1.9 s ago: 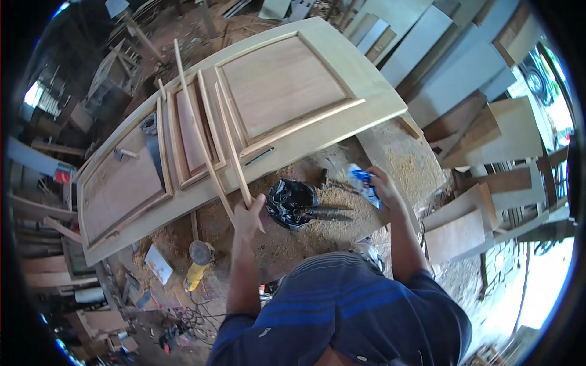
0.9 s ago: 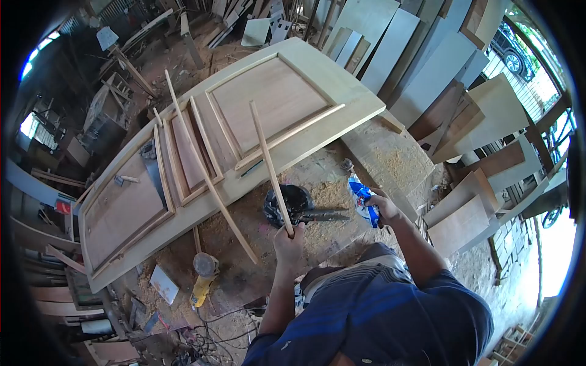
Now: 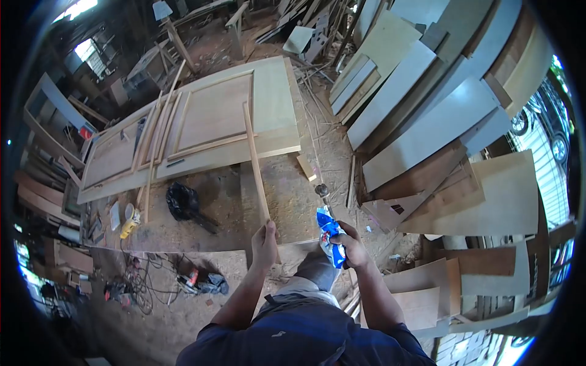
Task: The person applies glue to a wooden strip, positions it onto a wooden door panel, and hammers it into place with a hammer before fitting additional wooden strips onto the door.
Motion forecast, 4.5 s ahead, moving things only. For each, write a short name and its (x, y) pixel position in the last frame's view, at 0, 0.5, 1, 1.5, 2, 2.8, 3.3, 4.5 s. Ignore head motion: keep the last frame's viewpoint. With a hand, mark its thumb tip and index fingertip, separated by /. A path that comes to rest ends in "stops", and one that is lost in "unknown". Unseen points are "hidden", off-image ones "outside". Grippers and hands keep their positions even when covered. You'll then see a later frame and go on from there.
short wooden molding strip: (257, 178) (301, 117) (274, 98) (267, 67) (247, 62) (267, 55) (256, 67) (266, 69)
blue and white glue pouch: (331, 238) (369, 147) (349, 86) (324, 39) (294, 23) (263, 17) (228, 31) (187, 94)
ball-peen hammer: (327, 205) (351, 117) (329, 66) (307, 26) (277, 18) (250, 12) (216, 29) (182, 87)
left hand: (269, 223)/(275, 236) (319, 154)/(314, 167) (308, 115)/(309, 127) (291, 63)/(297, 69) (265, 50)/(272, 53) (263, 45)/(265, 49) (246, 61)/(247, 64) (251, 67)/(250, 68)
right hand: (332, 240)/(324, 230) (371, 146)/(362, 147) (354, 84)/(343, 88) (326, 38)/(320, 42) (295, 22)/(290, 26) (263, 16)/(261, 19) (229, 29)/(225, 35) (186, 92)/(186, 96)

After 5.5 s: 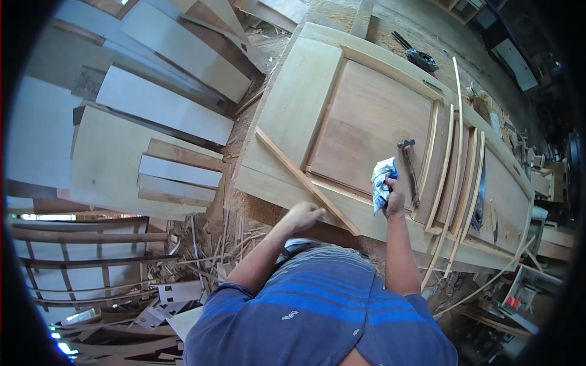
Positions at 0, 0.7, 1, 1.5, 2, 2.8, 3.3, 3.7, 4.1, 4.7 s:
short wooden molding strip: (307, 183) (285, 172) (284, 173) (270, 184) (296, 189) (307, 192) (331, 195) (340, 191) (335, 182) (330, 179)
blue and white glue pouch: (383, 183) (320, 208) (324, 200) (304, 195) (326, 202) (342, 204) (375, 209) (387, 211) (393, 213) (404, 214)
left hand: (323, 210)/(318, 217) (242, 136)/(248, 140) (225, 153)/(229, 153) (248, 184)/(256, 179) (274, 186)/(277, 186) (280, 188)/(282, 186) (277, 173)/(283, 171) (275, 163)/(283, 160) (252, 147)/(265, 140) (249, 146)/(259, 139)
right hand: (386, 178)/(383, 176) (310, 216)/(311, 206) (311, 211)/(313, 192) (284, 220)/(287, 199) (314, 228)/(317, 204) (328, 227)/(334, 212) (365, 220)/(364, 208) (381, 214)/(379, 207) (387, 210)/(386, 211) (397, 217)/(400, 218)

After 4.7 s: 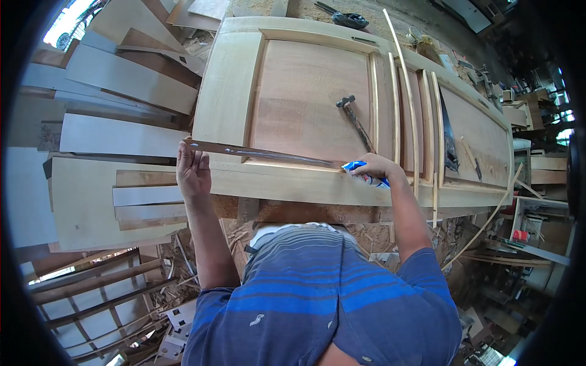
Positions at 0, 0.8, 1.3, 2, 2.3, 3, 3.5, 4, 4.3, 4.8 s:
short wooden molding strip: (266, 155) (265, 154) (273, 165) (282, 172) (306, 180) (313, 173) (314, 175) (309, 175) stops
blue and white glue pouch: (363, 172) (337, 154) (330, 115) (319, 122) stops
left hand: (178, 145)/(187, 135) (182, 146)/(192, 138) (188, 165)/(194, 167) (196, 170)/(197, 181) (223, 170)/(227, 178) (229, 162)/(231, 172) (231, 162)/(233, 174) (237, 173)/(230, 162) (235, 175)/(234, 166) (234, 174)/(235, 166)
right hand: (353, 175)/(357, 176) (332, 162)/(329, 156) (324, 126)/(336, 109) (356, 172)/(354, 164) (378, 186)/(377, 182) (381, 183)/(382, 177) (382, 182)/(383, 176) (380, 185)/(381, 179) stops

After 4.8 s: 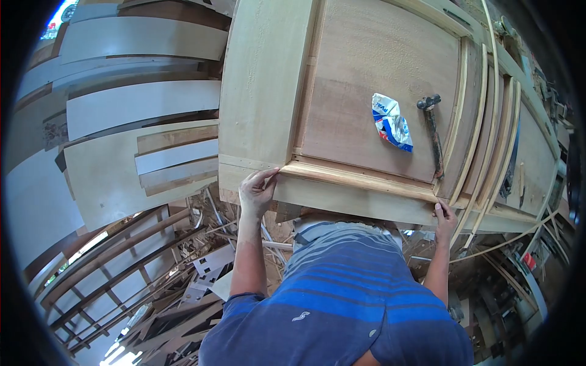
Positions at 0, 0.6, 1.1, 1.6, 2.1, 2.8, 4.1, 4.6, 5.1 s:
ball-peen hammer: (434, 135) (434, 135) (434, 127) (457, 182) (443, 236) (452, 213) (443, 228) (435, 224) (444, 232)
small metal nail: hidden hidden hidden (363, 134) (418, 250) hidden (434, 199) stops
left hand: (275, 177)/(276, 168) (266, 175)/(269, 164) (344, 140)/(361, 127) (368, 151)/(367, 147) (418, 246)/(417, 241) (433, 223)/(435, 219) (429, 202)/(439, 196) stops
right hand: (437, 204)/(439, 199) (445, 200)/(445, 196) (433, 155)/(443, 147) (449, 201)/(447, 199) (416, 250)/(421, 246) (437, 234)/(441, 228) (438, 247)/(444, 238) (431, 245)/(440, 235) (437, 251)/(448, 244)

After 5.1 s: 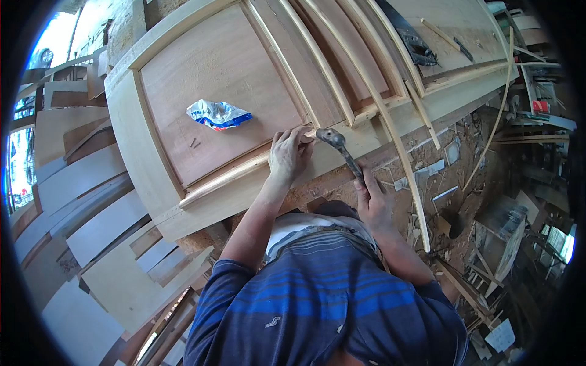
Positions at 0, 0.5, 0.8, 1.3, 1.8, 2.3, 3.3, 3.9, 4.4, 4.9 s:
ball-peen hammer: (346, 156) (346, 152) (343, 153) (347, 153) (341, 156) (339, 157) (349, 151) (356, 118) stops
left hand: (309, 143)/(309, 128) (312, 144)/(312, 133) (312, 144)/(309, 141) (309, 143)/(310, 142) (306, 144)/(307, 142) (307, 145)/(306, 142) (311, 142)/(310, 139) (303, 148)/(303, 138) stops
right hand: (356, 182)/(360, 163) (357, 179)/(361, 159) (353, 179)/(357, 160) (355, 178)/(360, 158) (353, 181)/(355, 161) (351, 182)/(353, 163) (356, 173)/(361, 154) (334, 137)/(333, 129) stops

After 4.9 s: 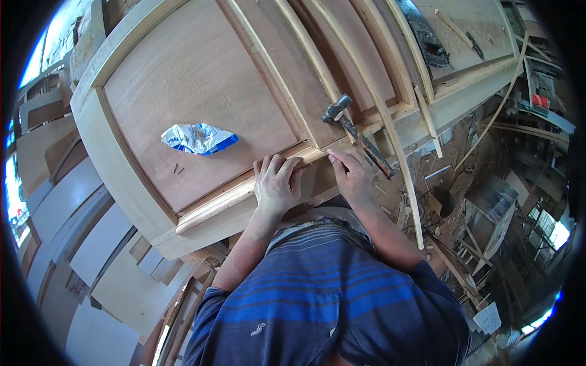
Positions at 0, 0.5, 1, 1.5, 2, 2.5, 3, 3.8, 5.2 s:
ball-peen hammer: (358, 136) (358, 136) (354, 133) (354, 162) (331, 132) (330, 131) (330, 132) (330, 133) (352, 173)
right hand: (332, 157)/(331, 151) (334, 157)/(332, 150) (366, 156)/(375, 140) (363, 185)/(365, 176) (329, 158)/(334, 150) (330, 156)/(332, 150) (330, 158)/(332, 152) (330, 157)/(332, 152) (354, 196)/(359, 183)

